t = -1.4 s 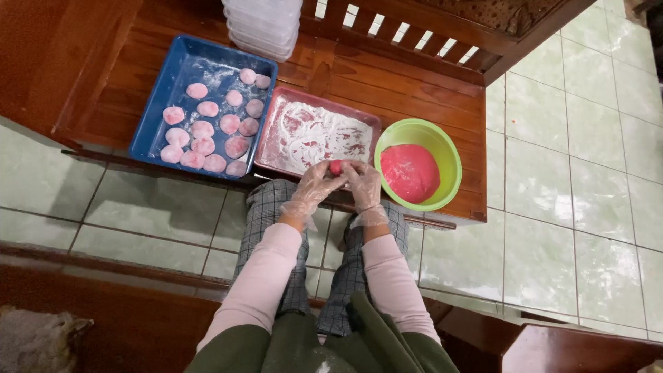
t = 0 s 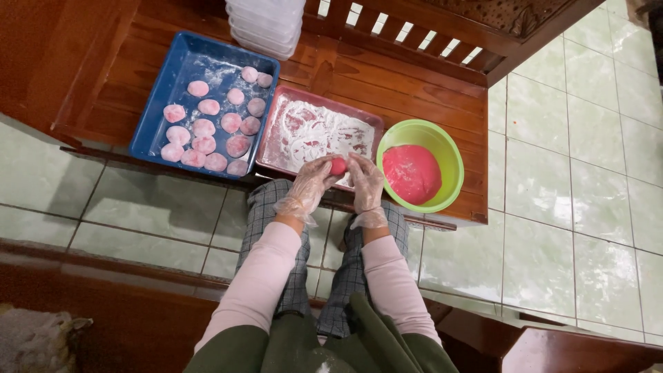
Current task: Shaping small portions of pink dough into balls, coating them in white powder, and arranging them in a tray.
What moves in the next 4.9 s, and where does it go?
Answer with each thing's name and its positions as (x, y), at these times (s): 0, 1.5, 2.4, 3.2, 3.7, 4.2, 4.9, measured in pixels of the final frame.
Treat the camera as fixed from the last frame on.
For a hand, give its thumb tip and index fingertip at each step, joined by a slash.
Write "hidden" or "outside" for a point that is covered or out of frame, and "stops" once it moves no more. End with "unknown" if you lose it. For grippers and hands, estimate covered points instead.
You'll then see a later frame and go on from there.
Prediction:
small pink dough ball: (338, 166) (341, 170) (338, 163) (354, 160) (348, 151) (342, 163) (324, 162)
left hand: (332, 162)/(337, 156) (337, 160)/(340, 160) (324, 151)/(339, 150) (309, 147)/(314, 139) (299, 133)/(304, 132) (297, 130)/(304, 132) (292, 132)/(300, 132)
right hand: (349, 160)/(352, 153) (351, 157)/(348, 152) (334, 166)/(342, 156) (350, 159)/(356, 152) (351, 154)/(352, 139) (350, 156)/(346, 153) (327, 160)/(319, 159)

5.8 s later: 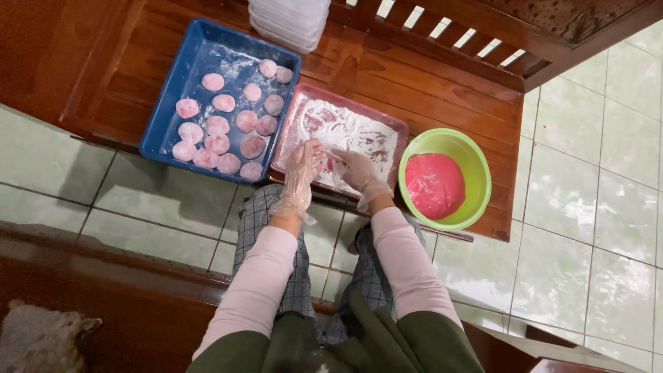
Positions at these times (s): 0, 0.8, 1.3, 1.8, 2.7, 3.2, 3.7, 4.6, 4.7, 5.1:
small pink dough ball: (331, 164) (337, 167) (341, 169) (347, 168) (360, 166) (349, 179) (361, 162) (360, 161) (345, 174) (344, 168)
right hand: (334, 165)/(329, 151) (332, 179)/(339, 174) (339, 162)/(343, 161) (365, 182)/(364, 180) (357, 166)/(354, 159) (359, 169)/(357, 169) (355, 175)/(356, 171) (354, 160)/(359, 159) (338, 173)/(343, 159) (350, 163)/(362, 168)

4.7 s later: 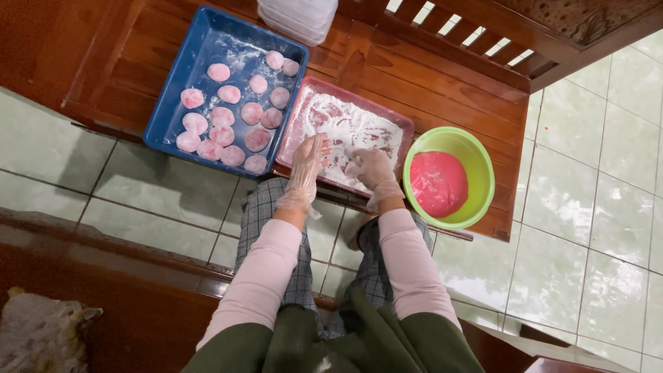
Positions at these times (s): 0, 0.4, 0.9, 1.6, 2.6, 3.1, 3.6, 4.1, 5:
small pink dough ball: (352, 169) (351, 163) hidden hidden (376, 151) (381, 150) (350, 154) (342, 123) (322, 51)
left hand: (318, 134)/(324, 133) (317, 134)/(323, 134) (318, 135)/(324, 134) (321, 134)/(326, 134) (367, 146)/(365, 140) (369, 143)/(368, 135) (348, 142)/(350, 143) (291, 63)/(270, 52) (381, 112)/(389, 108)
right hand: (345, 168)/(350, 154) (358, 158)/(369, 163) (344, 169)/(344, 158) (359, 161)/(360, 153) (379, 158)/(378, 143) (374, 148)/(377, 145) (396, 143)/(398, 141) (416, 133)/(418, 132) (395, 159)/(400, 148)

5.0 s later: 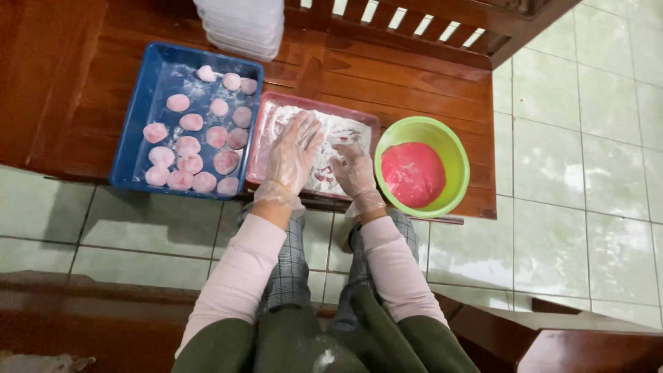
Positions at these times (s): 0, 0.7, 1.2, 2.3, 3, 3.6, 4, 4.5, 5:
stretchy piece of pink dough: hidden hidden hidden (379, 159) (384, 154) (393, 156) (389, 160) (402, 156) (420, 150)
left hand: (292, 120)/(304, 112) (309, 158)/(314, 155) (350, 172)/(354, 170) (360, 184)/(364, 182) (383, 159)/(383, 142) (389, 165)/(387, 150) (380, 172)/(378, 163) (387, 175)/(390, 166) (389, 179)/(396, 150)
right hand: (332, 159)/(334, 147) (359, 177)/(360, 161) (364, 171)/(363, 168) (376, 166)/(377, 142) (380, 155)/(383, 145) (405, 143)/(401, 139) (377, 172)/(387, 147) (386, 168)/(385, 169) (426, 143)/(423, 149)

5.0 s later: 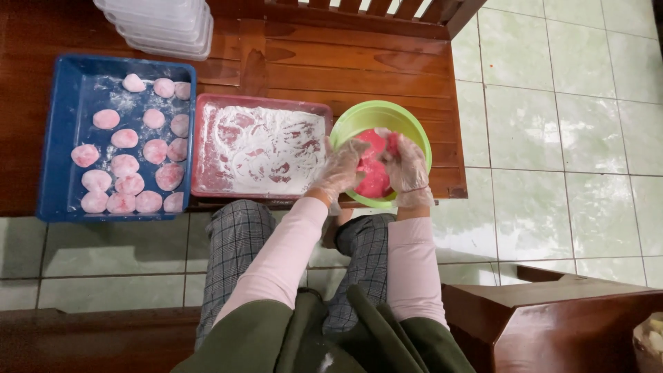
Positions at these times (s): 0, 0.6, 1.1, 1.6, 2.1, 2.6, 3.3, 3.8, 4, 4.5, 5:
stretchy piece of pink dough: (393, 143) (304, 167) (296, 176) (290, 174) (287, 179) (283, 179) (285, 178) (281, 178) (284, 175) (292, 167) (266, 176)
left hand: (366, 173)/(372, 143) (313, 169)/(310, 154) (287, 176)/(293, 173) (293, 177)/(293, 172) (286, 175)/(286, 181) (259, 176)/(266, 177) (283, 184)/(283, 182) (280, 176)/(290, 179) (280, 173)/(291, 176) (269, 166)/(274, 168) (266, 175)/(272, 177)
right hand: (399, 135)/(396, 142) (334, 169)/(322, 151) (307, 186)/(315, 163) (294, 175)/(295, 170) (281, 176)/(285, 177) (304, 170)/(313, 178) (282, 187)/(295, 160) (282, 171)/(280, 176) (291, 165)/(289, 172) (315, 154)/(318, 168) (270, 179)/(270, 173)

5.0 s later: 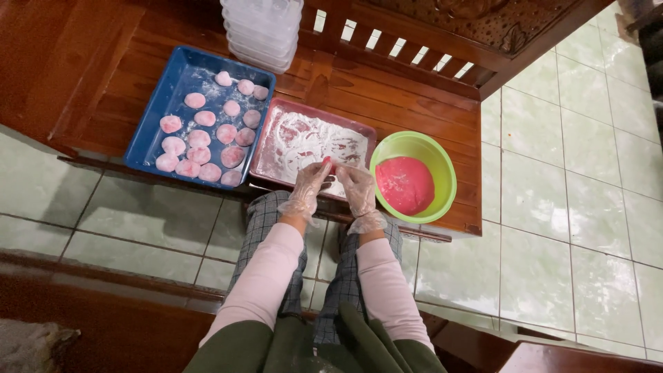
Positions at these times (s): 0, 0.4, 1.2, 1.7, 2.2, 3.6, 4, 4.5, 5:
stretchy piece of pink dough: (329, 164) (336, 165) (341, 168) (343, 162) (334, 165) (348, 166) (336, 164) (335, 169) (340, 168)
right hand: (333, 166)/(333, 162) (334, 169)/(341, 160) (361, 162)/(365, 167) (353, 166)/(354, 157) (331, 169)/(347, 153) (369, 155)/(369, 168) (340, 168)/(340, 158) (323, 176)/(334, 157) (351, 161)/(350, 165)

